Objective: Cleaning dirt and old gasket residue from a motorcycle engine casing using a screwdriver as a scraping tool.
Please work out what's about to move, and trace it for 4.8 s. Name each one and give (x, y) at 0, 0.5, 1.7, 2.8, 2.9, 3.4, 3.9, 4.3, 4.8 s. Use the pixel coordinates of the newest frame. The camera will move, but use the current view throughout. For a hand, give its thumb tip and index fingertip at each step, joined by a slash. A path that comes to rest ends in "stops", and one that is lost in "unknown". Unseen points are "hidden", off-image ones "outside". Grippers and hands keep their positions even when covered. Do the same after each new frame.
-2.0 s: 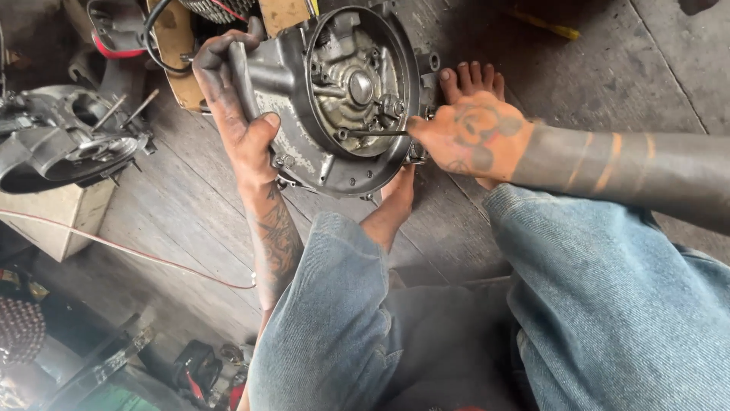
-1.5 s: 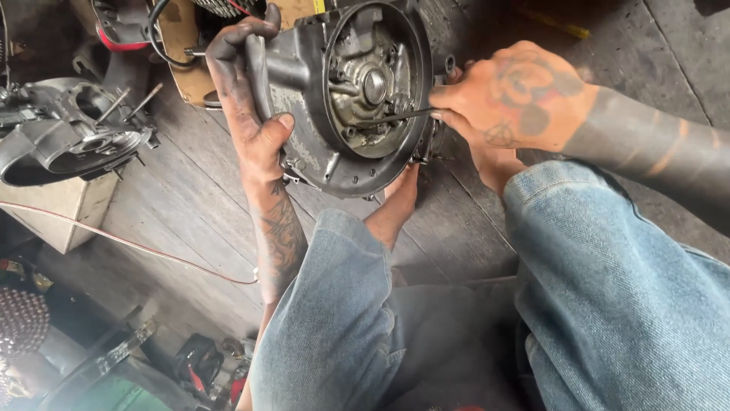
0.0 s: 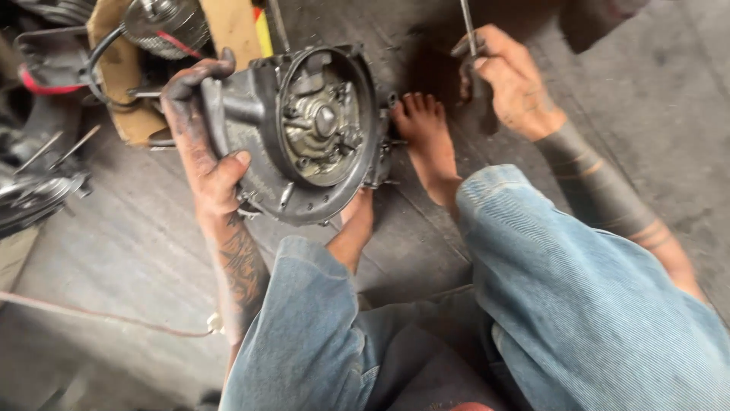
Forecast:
grey metal engine casing: (302, 134) (303, 138) (302, 127) (298, 85) (301, 87) (311, 86) (317, 90) (320, 100) (310, 115)
dark-handled flat screwdriver: (476, 57) (517, 17) (450, 36) (427, 3) (421, 46) (445, 96) (479, 80) (453, 90) (440, 45)
left hand: (248, 156)/(202, 71) (256, 161)/(203, 70) (266, 152)/(224, 45) (255, 174)/(223, 88) (257, 175)/(231, 95) (290, 178)/(260, 105) (288, 181)/(260, 108) (290, 185)/(268, 115) (265, 195)/(235, 135)
right hand: (482, 63)/(463, 54) (506, 8)/outside (394, 120)/(397, 99) (426, 26)/(441, 48) (433, 59)/(451, 74) (411, 95)/(418, 91) (434, 88)/(451, 89) (406, 94)/(419, 91) (449, 49)/(460, 61)

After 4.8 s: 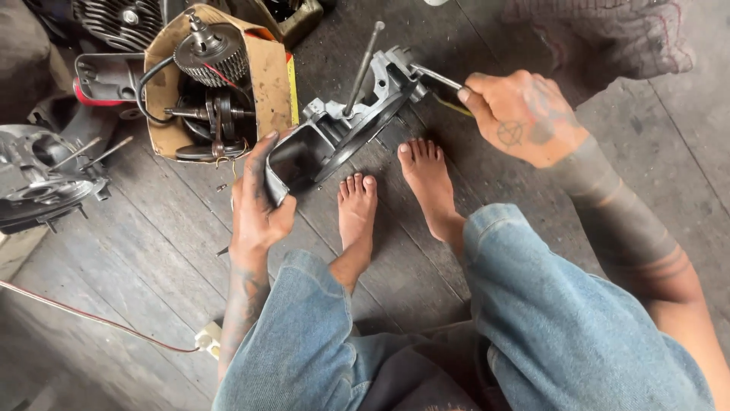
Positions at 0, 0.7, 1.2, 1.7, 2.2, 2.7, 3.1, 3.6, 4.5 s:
grey metal engine casing: (342, 128) (350, 119) (349, 115) (347, 109) (332, 116) (328, 114) (331, 119) (322, 117) (346, 114)
dark-handled flat screwdriver: (465, 89) (481, 37) (477, 71) (476, 57) (438, 87) (451, 58) (476, 61) (527, 66) (504, 87)
left hand: (285, 193)/(273, 132) (294, 197)/(272, 132) (295, 197)/(271, 132) (302, 192)/(270, 128) (291, 201)/(249, 138) (294, 203)/(249, 139) (293, 202)/(247, 139) (296, 202)/(244, 152) (302, 193)/(266, 133)
right hand: (472, 94)/(480, 105) (485, 45)/(488, 39) (438, 60)/(443, 64) (413, 150)/(409, 140) (412, 146)/(411, 140) (413, 149)/(408, 138) (413, 147)/(413, 140) (563, 27)/(532, 44) (422, 145)/(420, 138)

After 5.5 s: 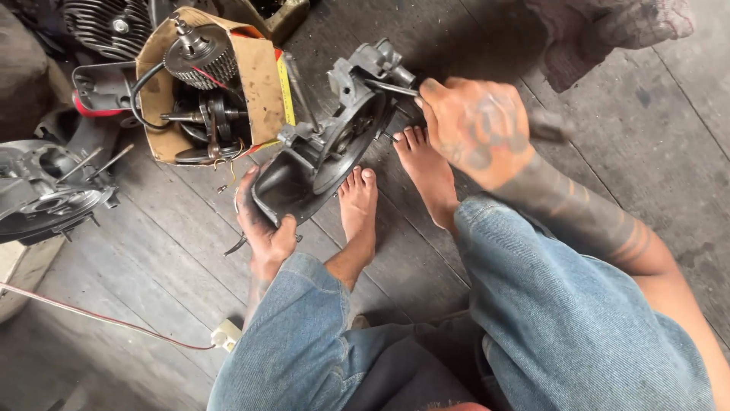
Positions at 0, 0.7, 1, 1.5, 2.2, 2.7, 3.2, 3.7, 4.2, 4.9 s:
grey metal engine casing: (331, 135) (329, 135) (331, 134) (336, 137) (348, 142) (335, 127) (346, 135) (345, 134) (344, 129) (357, 101)
dark-handled flat screwdriver: (468, 108) (456, 104) (473, 107) (462, 126) (478, 122) (445, 128) (484, 122) (450, 151) (453, 153) (460, 141)
left hand: (287, 215)/(256, 169) (292, 215)/(261, 166) (285, 217)/(260, 168) (297, 224)/(275, 171) (309, 222)/(291, 175) (297, 211)/(269, 161) (311, 214)/(285, 166) (316, 207)/(292, 165) (318, 199)/(285, 155) (336, 179)/(298, 115)
right hand: (426, 95)/(435, 103) (416, 93)/(428, 102) (430, 101)/(438, 105) (397, 144)/(426, 144) (428, 138)/(439, 142) (400, 134)/(415, 133) (427, 119)/(449, 132) (378, 157)/(388, 139) (405, 159)/(412, 153) (394, 164)/(398, 144)

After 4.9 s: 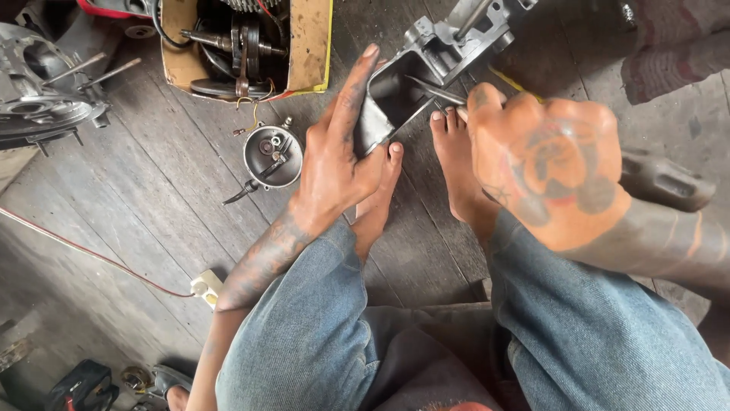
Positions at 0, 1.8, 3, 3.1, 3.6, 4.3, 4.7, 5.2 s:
grey metal engine casing: (439, 63) (422, 63) (413, 63) (413, 63) (415, 64) (404, 63) (382, 65) (376, 63)
dark-handled flat screwdriver: (553, 137) (509, 129) (410, 133) (417, 141) (413, 130) (421, 136) (520, 110) (500, 125)
left hand: (386, 148)/(370, 64) (375, 139)/(347, 49) (388, 134)/(330, 49) (386, 135)/(329, 49) (387, 132)/(327, 48) (371, 128)/(314, 45) (342, 118)/(274, 44) (324, 121)/(264, 45)
right hand: (466, 146)/(475, 124) (472, 112)/(467, 110) (412, 139)/(422, 159) (415, 142)/(419, 158) (416, 135)/(426, 155) (424, 140)/(424, 149) (505, 93)/(507, 103) (479, 133)/(473, 105)

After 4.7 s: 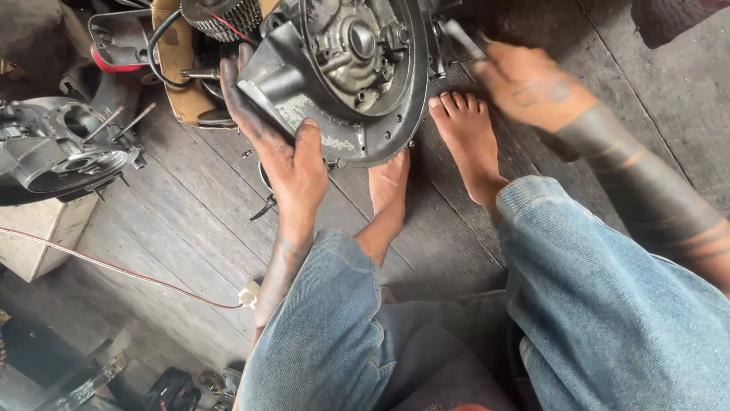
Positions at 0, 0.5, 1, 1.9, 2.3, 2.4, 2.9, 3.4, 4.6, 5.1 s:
grey metal engine casing: (340, 69) (335, 68) (336, 73) (352, 74) (353, 77) (342, 79) (342, 70) (361, 75) (369, 70) (371, 68)
dark-handled flat screwdriver: (508, 82) (491, 102) (498, 123) (506, 82) (515, 66) (430, 133) (507, 73) (550, 5) (466, 17) (458, 43)
left hand: (312, 129)/(225, 72) (298, 135)/(218, 75) (299, 147)/(220, 76) (319, 160)/(256, 79) (324, 159)/(260, 81) (343, 152)/(312, 102) (393, 146)/(392, 138) (318, 154)/(261, 75) (322, 158)/(278, 84) (325, 157)/(274, 82)
right hand: (487, 68)/(493, 78) (471, 114)/(458, 86) (465, 104)/(480, 119) (429, 93)/(455, 80) (456, 75)/(472, 72) (424, 125)/(446, 106) (480, 84)/(477, 74) outside (469, 22)/(474, 28) (461, 45)/(465, 53)

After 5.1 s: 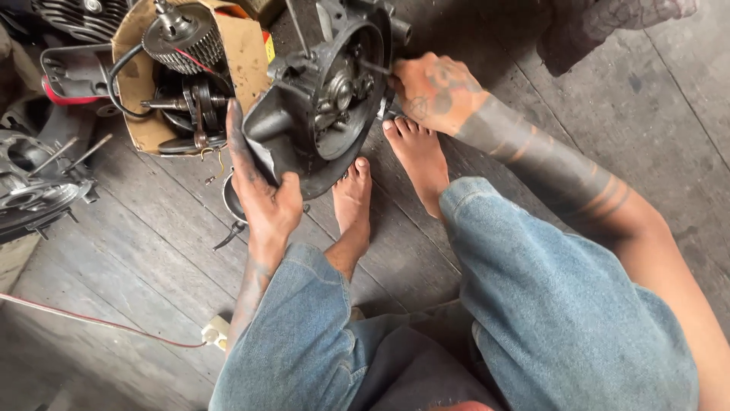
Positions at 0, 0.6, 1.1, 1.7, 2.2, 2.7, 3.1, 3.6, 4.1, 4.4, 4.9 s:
grey metal engine casing: (322, 97) (317, 98) (313, 106) (306, 113) (301, 113) (302, 113) (301, 113) (304, 115) (310, 111) (309, 112) (322, 103)
dark-handled flat screwdriver: (399, 75) (443, 74) (402, 90) (445, 106) (453, 104) (437, 117) (443, 109) (443, 104) (448, 104) (446, 102) (439, 125)
left hand: (286, 179)/(233, 111) (284, 178)/(226, 109) (314, 182)/(285, 138) (357, 177)/(358, 167) (358, 174)/(359, 160) (356, 177)/(358, 160) (356, 176)/(357, 159) (355, 179)/(358, 162) (311, 185)/(277, 140) (311, 184)/(278, 140) (301, 167)/(228, 121)
right hand: (401, 77)/(406, 84) (397, 135)/(394, 127) (397, 110)/(402, 101) (402, 107)/(408, 101) (401, 135)/(402, 114) (394, 121)/(403, 108) (397, 116)/(411, 103) (396, 115)/(410, 103) (397, 116)/(412, 99) (398, 116)/(414, 98) (402, 115)/(407, 123)

